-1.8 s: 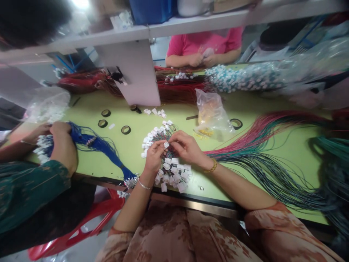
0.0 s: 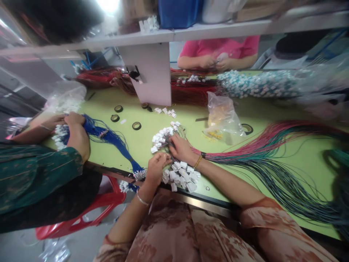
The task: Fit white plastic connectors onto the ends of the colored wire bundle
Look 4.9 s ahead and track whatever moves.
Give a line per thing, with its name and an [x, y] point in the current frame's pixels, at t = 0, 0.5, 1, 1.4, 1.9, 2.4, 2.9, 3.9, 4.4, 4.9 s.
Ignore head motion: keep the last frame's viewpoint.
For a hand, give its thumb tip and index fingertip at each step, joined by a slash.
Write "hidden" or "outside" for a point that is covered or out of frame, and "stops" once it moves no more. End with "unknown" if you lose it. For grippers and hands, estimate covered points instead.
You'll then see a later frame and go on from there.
bunch of white connectors on colored wires: [165, 137] [167, 131] [171, 129] [171, 131] [169, 133] stops
left hand: [168, 153]/[169, 157] [176, 137]/[171, 132] [182, 136]/[176, 127] [182, 137]/[178, 130] [180, 138]/[177, 133] [178, 138]/[176, 135] [181, 140]/[178, 134] [182, 142]/[177, 133] [181, 140]/[175, 132] [179, 139]/[178, 137]
right hand: [171, 145]/[170, 144] [178, 152]/[172, 148] [207, 138]/[206, 140] [211, 132]/[211, 135] [188, 132]/[186, 132] [189, 132]/[188, 132] [189, 134]/[189, 134] [188, 137]/[188, 136] [182, 143]/[180, 134] [185, 155]/[183, 157]

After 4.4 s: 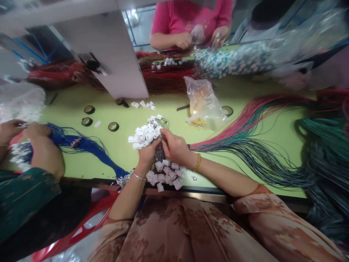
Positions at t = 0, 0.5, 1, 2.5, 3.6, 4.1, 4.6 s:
bunch of white connectors on colored wires: [146, 134] [147, 134] [149, 136] [148, 135] [153, 138] [149, 137] [149, 138]
left hand: [161, 137]/[154, 129] [159, 137]/[158, 134] [162, 139]/[160, 139] [163, 139]/[159, 131] [169, 147]/[162, 142] [163, 138]/[162, 138] [164, 139]/[163, 137]
right hand: [162, 141]/[158, 131] [167, 153]/[165, 155] [192, 131]/[192, 133] [167, 135]/[166, 135] [190, 142]/[186, 142] [183, 133]/[184, 134] [170, 134]/[170, 134]

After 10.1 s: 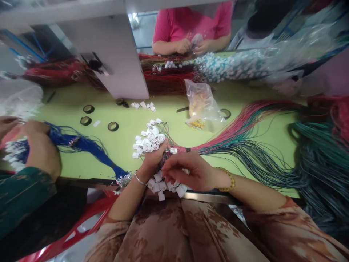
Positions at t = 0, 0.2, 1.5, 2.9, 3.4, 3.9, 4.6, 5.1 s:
left hand: [169, 139]/[168, 147] [167, 138]/[166, 148] [167, 141]/[166, 137] [162, 137]/[162, 149] unknown
right hand: [169, 175]/[163, 175] [166, 177]/[162, 174] [174, 135]/[173, 135] [197, 130]/[197, 130] [185, 129]/[185, 129] [175, 137]/[169, 140] [172, 145]/[164, 137] [193, 131]/[192, 132]

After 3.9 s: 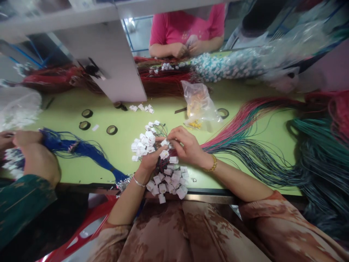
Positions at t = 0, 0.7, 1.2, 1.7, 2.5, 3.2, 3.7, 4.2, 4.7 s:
right hand: [172, 139]/[167, 142] [170, 147]/[161, 139] [191, 131]/[190, 133] [189, 126]/[191, 127] [171, 138]/[167, 141] [168, 147]/[159, 138] [188, 130]/[187, 130] [180, 125]/[180, 125] [172, 135]/[172, 135]

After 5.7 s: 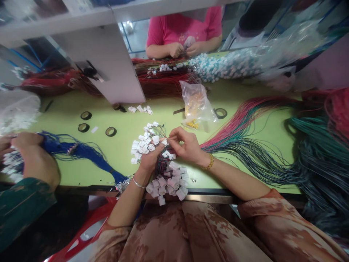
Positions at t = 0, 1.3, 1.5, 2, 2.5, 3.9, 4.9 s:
left hand: [164, 144]/[164, 140] [161, 138]/[163, 136] [166, 143]/[163, 137] [165, 145]/[163, 138] [166, 146]/[165, 140] [159, 139]/[157, 148] [161, 143]/[163, 140]
right hand: [169, 141]/[169, 140] [179, 129]/[181, 132] [175, 127]/[178, 127] [169, 137]/[169, 137] [170, 141]/[169, 143] [177, 128]/[179, 126] [166, 141]/[163, 143]

